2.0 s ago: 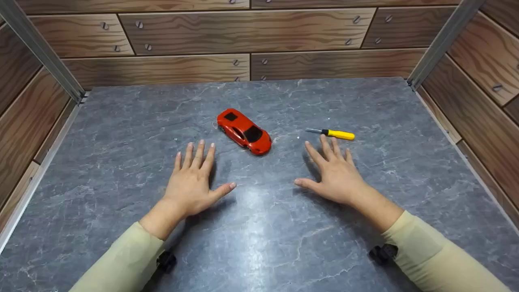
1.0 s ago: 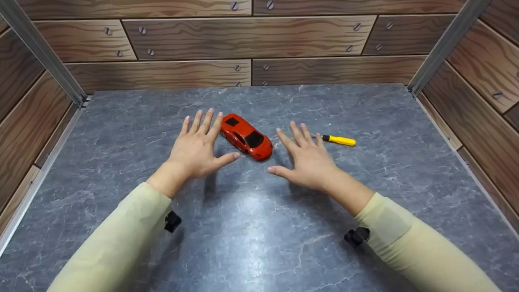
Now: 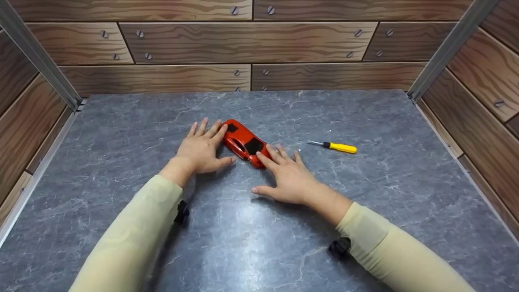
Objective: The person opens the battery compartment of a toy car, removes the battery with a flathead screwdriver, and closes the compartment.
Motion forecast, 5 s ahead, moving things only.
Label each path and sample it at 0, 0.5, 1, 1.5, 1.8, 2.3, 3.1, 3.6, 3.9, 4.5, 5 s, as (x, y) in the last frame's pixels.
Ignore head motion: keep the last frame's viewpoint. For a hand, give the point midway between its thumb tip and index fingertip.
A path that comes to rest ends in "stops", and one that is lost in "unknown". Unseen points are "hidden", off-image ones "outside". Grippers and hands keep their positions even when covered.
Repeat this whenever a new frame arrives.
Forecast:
red toy car: (246, 143) (247, 144) (251, 151) (255, 158) (257, 162) (256, 172) (257, 183) stops
left hand: (240, 146) (241, 150) (243, 160) (246, 172) (248, 178) (247, 191) unknown

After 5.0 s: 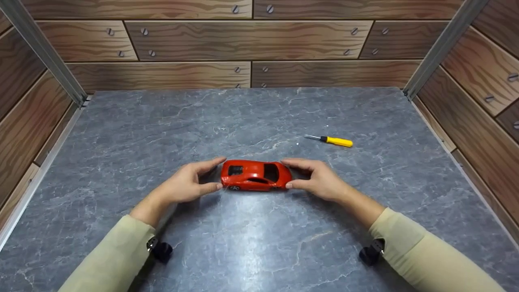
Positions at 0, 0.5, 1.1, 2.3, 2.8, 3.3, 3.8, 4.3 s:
red toy car: (256, 175) (256, 175) (256, 175) (257, 175) (257, 174) (259, 167) (259, 159) (260, 158)
left hand: (233, 175) (236, 178) (237, 179) (238, 178) (238, 176) (239, 169) (239, 162) (239, 154)
right hand: (290, 176) (290, 179) (290, 180) (290, 179) (292, 175) (295, 171) (296, 163) (298, 157)

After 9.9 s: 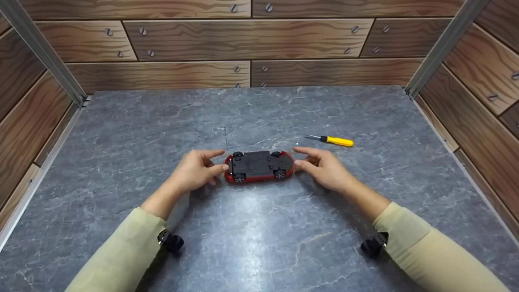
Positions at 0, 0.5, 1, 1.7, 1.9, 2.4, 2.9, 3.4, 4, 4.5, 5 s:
left hand: (236, 162) (236, 165) (243, 182) (249, 198) (252, 203) (262, 211) unknown
right hand: (300, 159) (297, 165) (290, 180) (288, 166) (286, 162) (280, 156) (275, 155) (271, 154) (274, 152) (276, 156) (273, 161)

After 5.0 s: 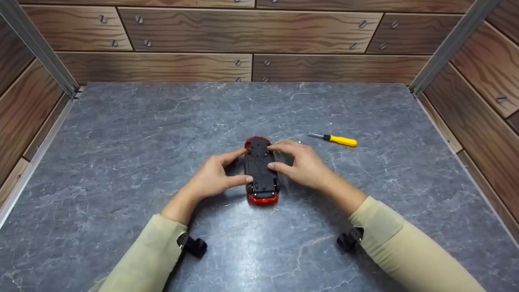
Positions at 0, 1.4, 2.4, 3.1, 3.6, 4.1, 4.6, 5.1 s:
black battery cover: (259, 168) (260, 167) (259, 166) (260, 164) (263, 158) (285, 146) (296, 151) (301, 155)
right hand: (275, 160) (274, 164) (273, 165) (275, 161) (278, 156) (301, 151) (311, 158) (315, 161)

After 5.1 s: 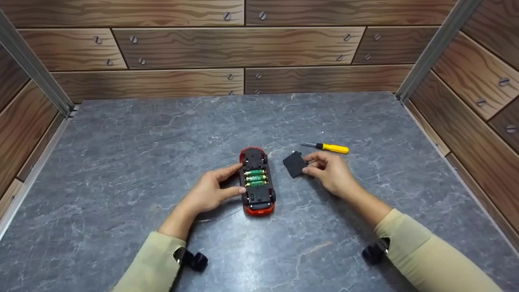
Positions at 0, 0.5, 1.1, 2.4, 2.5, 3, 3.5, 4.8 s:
right hand: (309, 169) (310, 172) (309, 173) (341, 143) (340, 143) (334, 148) stops

